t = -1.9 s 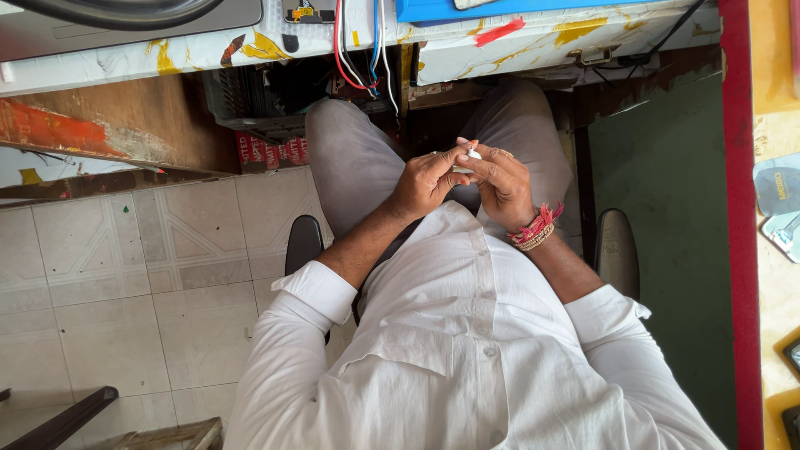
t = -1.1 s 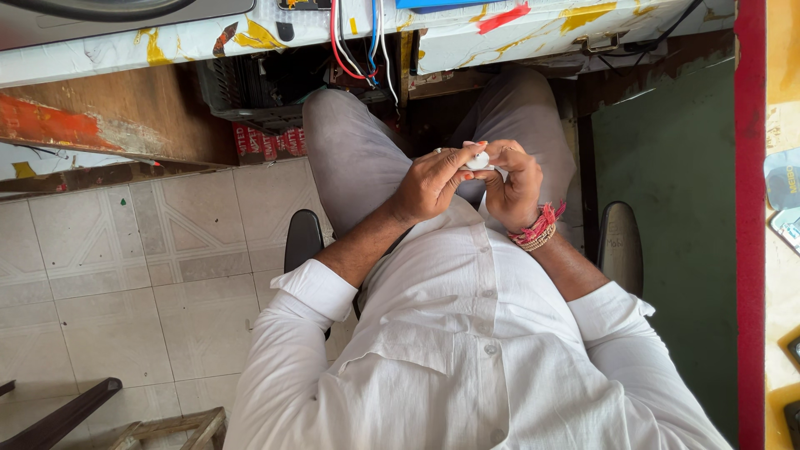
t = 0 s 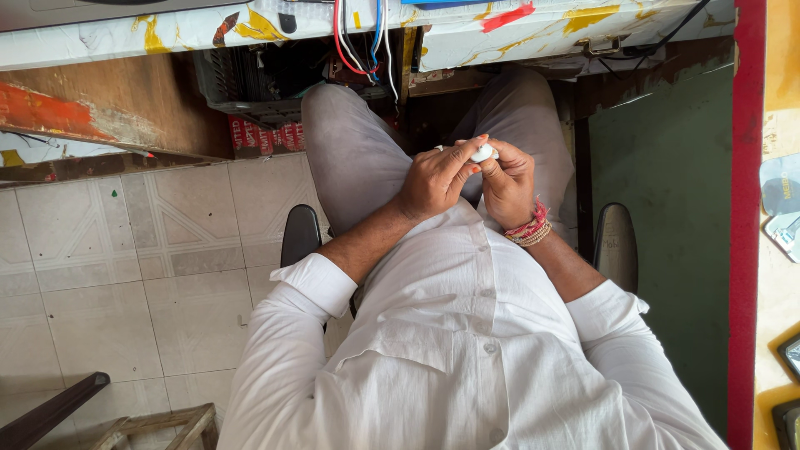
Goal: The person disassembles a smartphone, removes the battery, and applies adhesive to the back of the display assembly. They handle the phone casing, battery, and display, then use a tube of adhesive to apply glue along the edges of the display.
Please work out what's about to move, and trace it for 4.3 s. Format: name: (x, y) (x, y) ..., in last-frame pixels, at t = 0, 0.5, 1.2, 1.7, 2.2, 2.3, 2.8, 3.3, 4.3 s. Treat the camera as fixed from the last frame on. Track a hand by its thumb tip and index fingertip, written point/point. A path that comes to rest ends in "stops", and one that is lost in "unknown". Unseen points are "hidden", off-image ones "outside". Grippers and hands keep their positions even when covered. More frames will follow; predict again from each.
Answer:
small squeezed white and orange glue tube: (482, 153) (484, 153) (485, 153) (487, 153) (481, 154) (481, 154) (559, 136) (584, 193) (564, 222)
left hand: (478, 166)/(481, 136) (480, 165)/(483, 135) (479, 166)/(481, 135) (480, 166)/(484, 135) (485, 180)/(481, 134) (486, 182)/(482, 133) (482, 170)/(484, 135) (482, 207)/(489, 184) (433, 219)/(421, 208)
right hand: (482, 160)/(472, 143) (484, 160)/(474, 145) (483, 159)/(472, 148) (485, 157)/(473, 150) (481, 157)/(470, 150) (480, 157)/(470, 150) (557, 136)/(550, 127) (592, 194)/(593, 186) (569, 227)/(572, 223)

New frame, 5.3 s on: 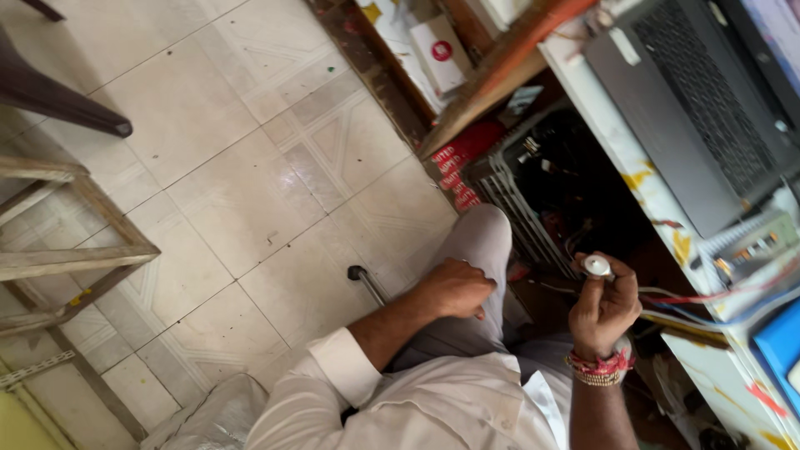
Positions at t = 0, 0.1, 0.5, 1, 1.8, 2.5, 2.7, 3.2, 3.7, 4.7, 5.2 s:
small squeezed white and orange glue tube: (596, 266) (583, 255) (596, 221) (585, 277) (560, 337) (638, 347) (740, 340) outside stops
yellow and silver glue tube with black nozzle: hidden hidden hidden hidden hidden outside (400, 87) (671, 366) outside (764, 435) outside
small white tube cap: hidden hidden hidden hidden hidden hidden (437, 67) (737, 353) outside outside outside
left hand: (480, 319)/(480, 295) (478, 318)/(476, 298) (483, 327)/(479, 322) (492, 310)/(483, 296) outside outside (368, 107)/(362, 101) (633, 377)/(644, 382) outside/(768, 434) (735, 425)/(735, 424) (790, 408)/(789, 410)
right hand: (601, 266)/(601, 257) (585, 252)/(585, 242) (593, 212)/(586, 208) (583, 273)/(587, 261) (566, 342)/(574, 330) (646, 353)/(665, 349) (752, 346)/(780, 349) (689, 385)/(692, 359) outside outside outside

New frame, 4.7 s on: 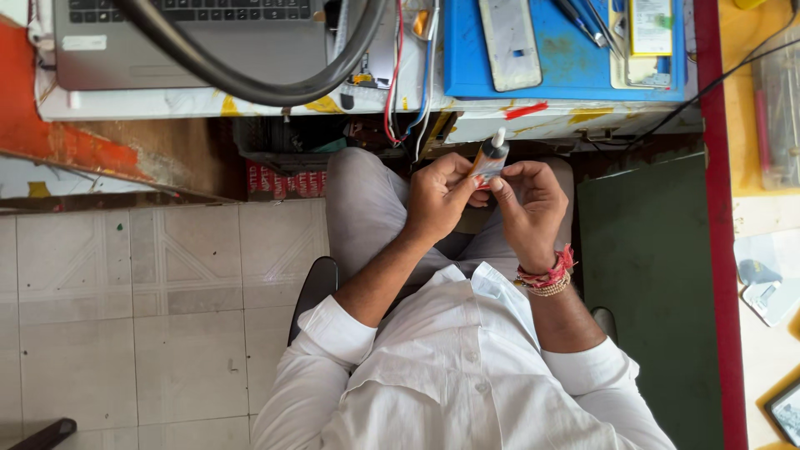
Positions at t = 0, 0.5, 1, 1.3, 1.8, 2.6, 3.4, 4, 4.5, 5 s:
yellow and silver glue tube with black nozzle: (489, 164) (495, 111) (525, 117) (523, 106) (541, 79) (509, 147) (510, 150) (513, 139) (514, 145) (535, 132)
small white tube cap: (499, 136) (509, 66) (561, 71) (534, 48) (527, 35) (480, 111) (489, 117) (484, 107) hidden hidden
left hand: (479, 176)/(479, 176) (484, 127)/(483, 130) (508, 136)/(508, 139) (519, 131)/(514, 139) (523, 68)/(526, 41) (483, 155)/(470, 137) (493, 156)/(469, 139) (493, 146)/(484, 126) (479, 139)/(454, 143) (450, 100)/(448, 86)
right hand: (493, 179)/(507, 163) (506, 127)/(511, 114) (519, 139)/(522, 130) (534, 127)/(529, 101) (550, 93)/(537, 83) (524, 159)/(509, 149) (523, 156)/(511, 149) (524, 144)/(510, 138) (526, 146)/(516, 138) (549, 133)/(539, 126)

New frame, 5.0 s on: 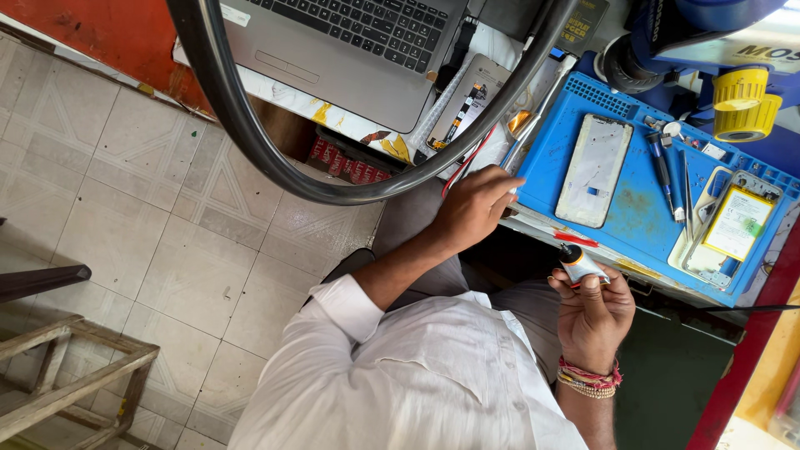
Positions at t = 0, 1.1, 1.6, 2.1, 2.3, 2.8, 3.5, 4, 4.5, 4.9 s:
yellow and silver glue tube with black nozzle: (581, 266) (622, 271) (631, 276) (636, 276) (651, 263) (648, 225) (631, 194) (577, 200) (596, 234) (626, 245)
white phone frame: (594, 171) (594, 171) (594, 171) (594, 171) (594, 171) (593, 160) (571, 214) (582, 175) (562, 132) (573, 139)
left hand: (515, 195)/(520, 182) (561, 196)/(572, 172) (558, 220)/(584, 218) (565, 212)/(566, 185) (576, 213)/(575, 150) (571, 189)/(548, 129) (544, 226)/(564, 186) (553, 201)/(573, 184) (527, 136)/(574, 110) (533, 150)/(592, 115)
right hand: (593, 276)/(590, 262) (633, 284)/(626, 270) (644, 288)/(638, 275) (648, 287)/(640, 274) (659, 274)/(653, 259) (655, 238)/(646, 226) (635, 213)/(644, 211) (585, 213)/(591, 209) (600, 244)/(605, 241) (635, 262)/(630, 241)

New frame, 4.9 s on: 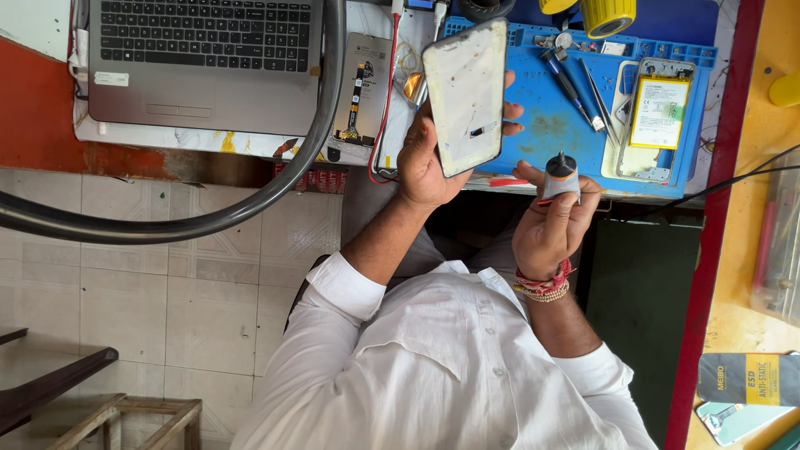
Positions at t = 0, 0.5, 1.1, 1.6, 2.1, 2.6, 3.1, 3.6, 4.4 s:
yellow and silver glue tube with black nozzle: (561, 183) (596, 174) (616, 198) (620, 210) (607, 213) (603, 214) (542, 243) (521, 290) (479, 342)
white phone frame: (466, 98) (474, 97) (494, 114) (491, 125) stops
phone display panel with flex cable: (361, 90) (361, 90) (361, 90) (358, 82) (354, 74) (323, 57) (378, 162) (414, 262) (413, 300)
left hand: (420, 124)/(474, 68) (433, 118)/(480, 71) (490, 111)/(476, 72) (348, 98)/(312, 66) (367, 92)/(324, 56) (339, 68)/(318, 53) (373, 153)/(378, 133) (404, 254)/(433, 242) (409, 298)/(431, 284)
right hand: (572, 197)/(565, 177) (606, 193)/(598, 165) (629, 215)/(622, 196) (629, 225)/(622, 209) (618, 227)/(610, 207) (614, 230)/(611, 205) (556, 259)/(547, 238) (529, 299)/(526, 279) (482, 350)/(494, 340)

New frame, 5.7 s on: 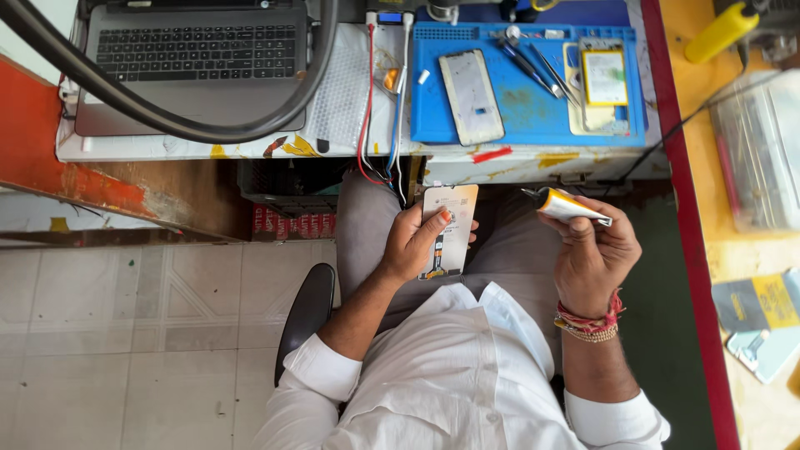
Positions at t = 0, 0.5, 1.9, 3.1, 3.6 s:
yellow and silver glue tube with black nozzle: (570, 207) (552, 164) (509, 210) (500, 212) (501, 212)
phone display panel with flex cable: (446, 231) (446, 201) (446, 227) stops
left hand: (443, 215)/(461, 206) (440, 186)/(458, 176) (449, 218)/(460, 210) stops
right hand: (578, 215)/(577, 200) (560, 172)/(559, 158) (514, 211)/(525, 206) (507, 209)/(517, 213) (509, 209)/(517, 212)

